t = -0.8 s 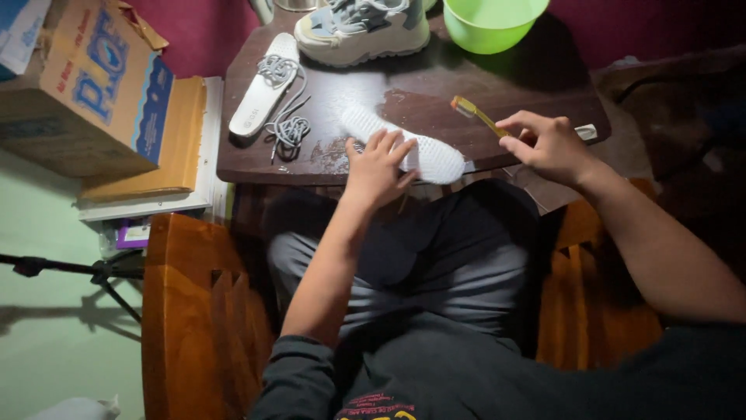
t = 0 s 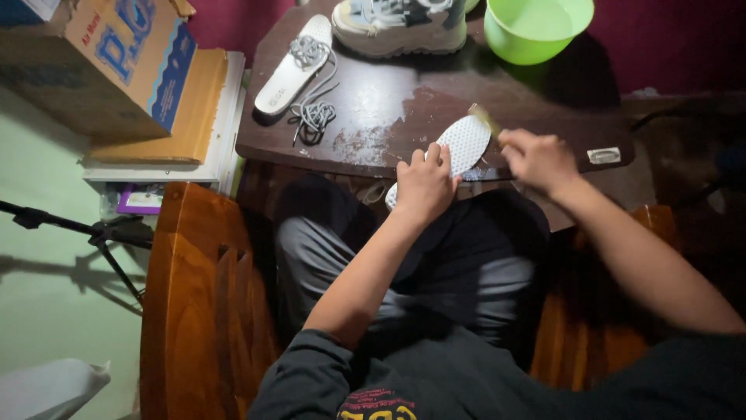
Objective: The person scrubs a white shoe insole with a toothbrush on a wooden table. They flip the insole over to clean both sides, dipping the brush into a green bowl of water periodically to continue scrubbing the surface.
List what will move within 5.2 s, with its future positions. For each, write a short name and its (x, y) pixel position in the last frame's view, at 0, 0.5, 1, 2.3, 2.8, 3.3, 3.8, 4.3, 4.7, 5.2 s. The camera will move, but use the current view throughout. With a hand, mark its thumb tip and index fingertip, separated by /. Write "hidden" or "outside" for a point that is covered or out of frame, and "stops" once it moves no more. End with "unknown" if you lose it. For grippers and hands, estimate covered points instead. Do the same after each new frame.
white textured shoe insole: (441, 161) (441, 162) (442, 160) (442, 162) (443, 160) (442, 150) (452, 139) (449, 146) (450, 142) (459, 134)
yellow toothbrush: (499, 133) (491, 148) (498, 159) (484, 147) (514, 147) (519, 137) (516, 129) (507, 142) (498, 148) (509, 135)
left hand: (459, 180)/(444, 149) (456, 183)/(443, 150) (456, 182)/(443, 148) (458, 183)/(442, 148) (462, 178)/(441, 145) (457, 167)/(443, 134) (439, 172)/(436, 146) (424, 173)/(417, 147) (427, 170)/(419, 148) (440, 167)/(428, 145)
right hand: (504, 150)/(500, 141) (507, 166)/(498, 152) (511, 175)/(503, 159) (501, 156)/(494, 150) (538, 162)/(522, 146) (534, 150)/(529, 138) (534, 144)/(525, 132) (532, 157)/(522, 145) (519, 162)/(507, 149) (528, 151)/(520, 137)

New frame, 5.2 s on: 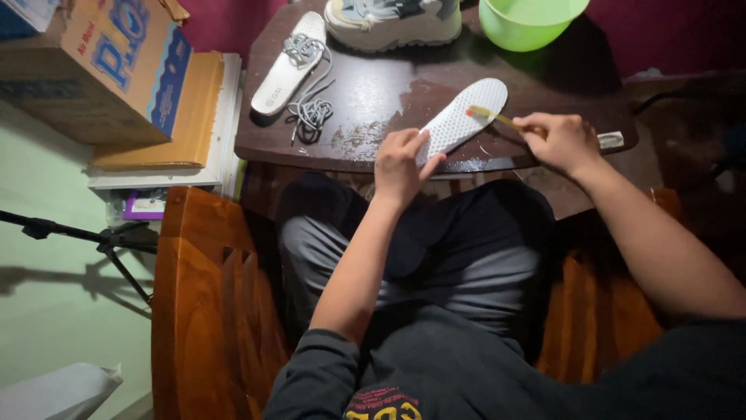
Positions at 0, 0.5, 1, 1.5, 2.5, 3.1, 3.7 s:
yellow toothbrush: (508, 121) (484, 145) (470, 149) (484, 135) (477, 134) (483, 131) (476, 133)
right hand: (528, 137)/(519, 122) (514, 158)/(499, 148) (504, 168)/(487, 153) (506, 149)/(492, 138) (499, 151)/(482, 136) (512, 151)/(496, 138) (494, 149)/(486, 138)

